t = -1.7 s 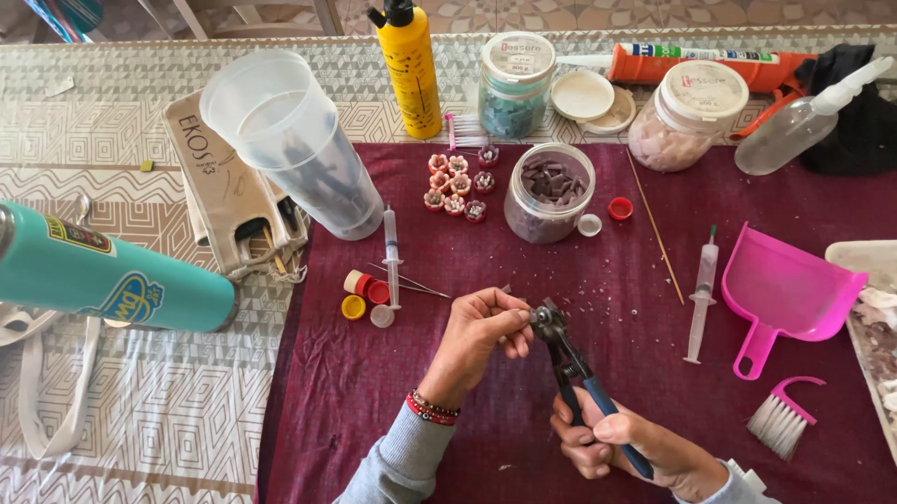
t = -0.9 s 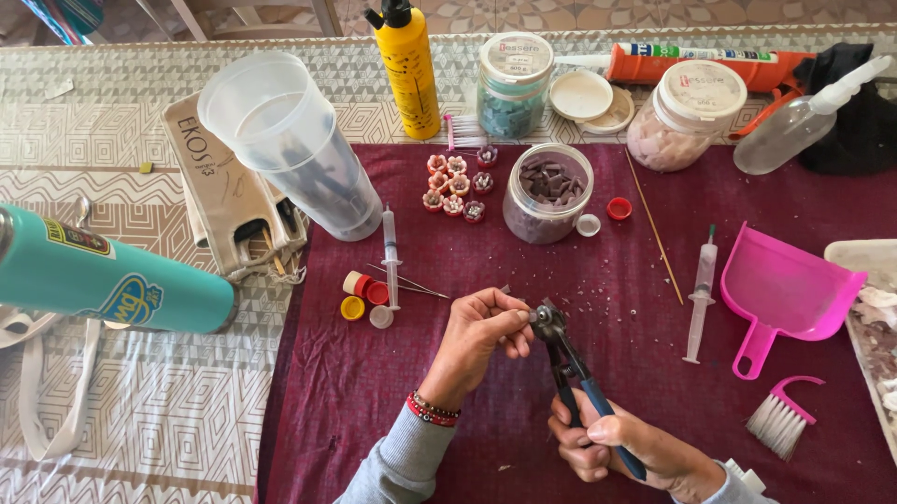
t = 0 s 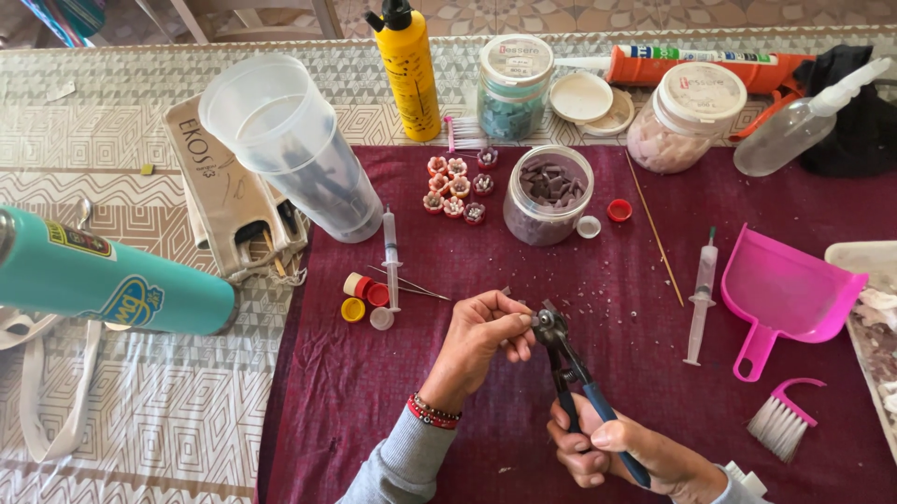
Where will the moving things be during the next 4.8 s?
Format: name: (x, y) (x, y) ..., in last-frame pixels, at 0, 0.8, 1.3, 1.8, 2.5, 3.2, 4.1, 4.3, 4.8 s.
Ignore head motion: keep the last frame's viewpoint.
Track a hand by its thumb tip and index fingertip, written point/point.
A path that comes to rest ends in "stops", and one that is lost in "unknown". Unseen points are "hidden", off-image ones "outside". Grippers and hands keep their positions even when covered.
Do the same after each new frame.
left hand: (530, 317)/(526, 318) (525, 326)/(520, 324) stops
right hand: (592, 441)/(566, 430) (598, 441)/(570, 433) (595, 444)/(569, 434) (595, 444)/(570, 435) (603, 442)/(580, 434) (608, 457)/(574, 441) (598, 449)/(578, 435) (598, 446)/(578, 436) (602, 437)/(580, 428)

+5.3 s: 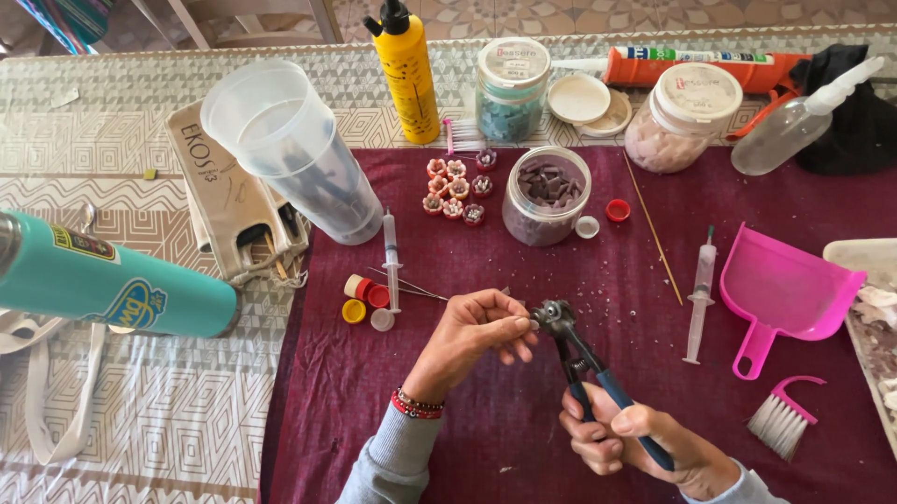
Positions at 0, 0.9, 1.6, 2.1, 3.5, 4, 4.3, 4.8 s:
right hand: (612, 430)/(582, 419) (603, 422)/(578, 412) (588, 435)/(571, 424) (590, 436)/(569, 426) (590, 430)/(572, 419) (589, 436)/(569, 424) (588, 437)/(568, 424) (582, 430)/(574, 418)

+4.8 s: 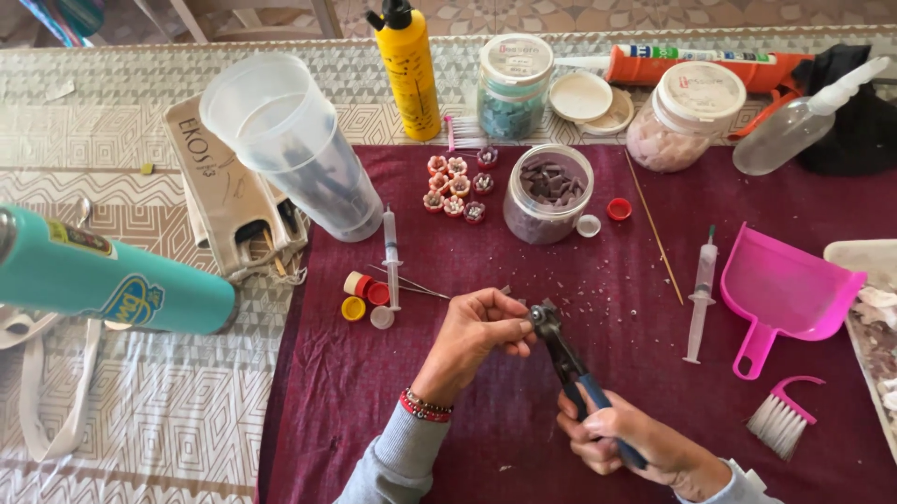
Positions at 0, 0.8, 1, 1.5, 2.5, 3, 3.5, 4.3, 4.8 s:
left hand: (531, 326)/(523, 318) (517, 307)/(524, 305) (522, 316)/(532, 307) (521, 323)/(519, 319) (516, 334)/(516, 328) (515, 334)/(516, 328) (516, 331)/(516, 326) (516, 329)/(513, 325) (519, 323)/(517, 317)
right hand: (582, 429)/(574, 417) (595, 421)/(574, 411) (590, 425)/(575, 416) (589, 440)/(566, 428) (591, 451)/(561, 437) (590, 452)/(567, 438) (573, 443)/(570, 434) (587, 446)/(568, 432) (598, 430)/(568, 421)

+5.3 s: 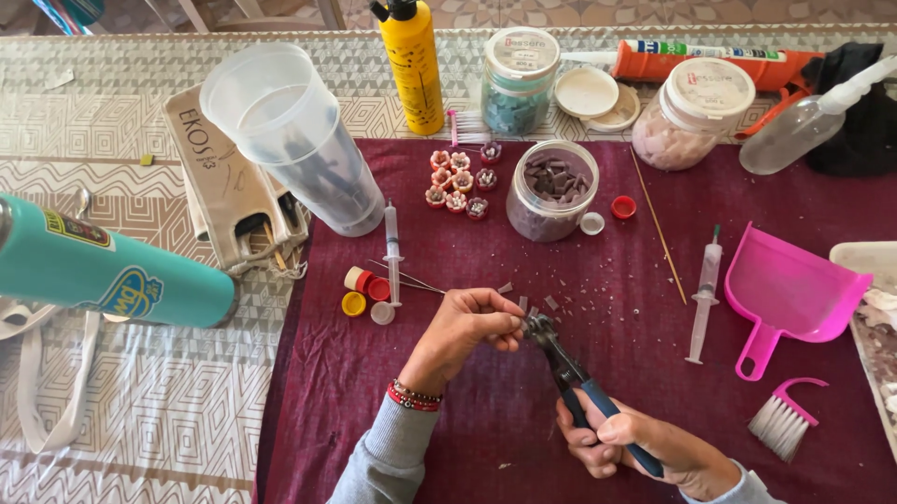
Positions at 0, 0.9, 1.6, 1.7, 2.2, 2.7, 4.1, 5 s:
right hand: (599, 441)/(565, 428) (595, 448)/(567, 428) (573, 441)/(571, 429) (581, 435)/(576, 425) (598, 444)/(575, 429) (594, 451)/(568, 430) (576, 446)/(574, 431) (594, 420)/(577, 412)

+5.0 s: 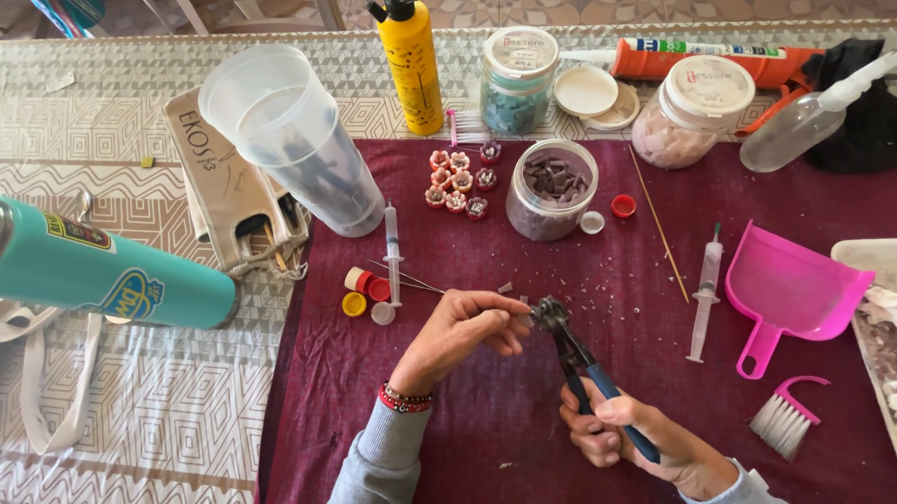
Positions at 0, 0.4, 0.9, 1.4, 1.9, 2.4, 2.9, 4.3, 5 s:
small purple mosaic tile: hidden (486, 308) (492, 308) (497, 307) (493, 305) (500, 295) (524, 299) (534, 317) (531, 317)
left hand: (504, 317)/(531, 315) (468, 281)/(473, 282) (499, 298)/(498, 307) (501, 322)/(499, 277) (495, 313)/(503, 281) (498, 301)/(506, 271) (517, 305)/(511, 300) (535, 325)/(525, 316) (531, 323)/(523, 315)

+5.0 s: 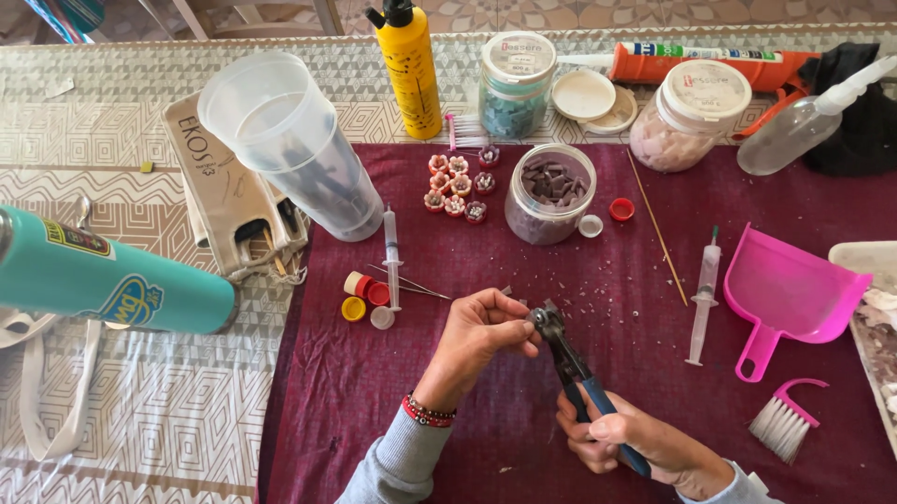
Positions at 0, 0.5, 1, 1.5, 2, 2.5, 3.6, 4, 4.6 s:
blue-handled wheeled tile nippers: (572, 370) (574, 369) (573, 369) (575, 369) (572, 370) (576, 370) (576, 364) (588, 354) (590, 348)
left hand: (531, 327)/(523, 318) (533, 328)/(524, 320) (530, 328)/(522, 319) (534, 327)/(523, 321) (532, 328)/(522, 320) (534, 329)/(527, 321) (507, 306)/(506, 293) (512, 308)/(508, 304) (509, 317)/(500, 286)
right hand: (588, 435)/(577, 423) (591, 435)/(573, 424) (583, 433)/(582, 425) (590, 435)/(572, 425) (582, 435)/(584, 427) (587, 431)/(576, 423) (576, 428)/(580, 420) (598, 417)/(582, 405) (605, 412)/(585, 402)

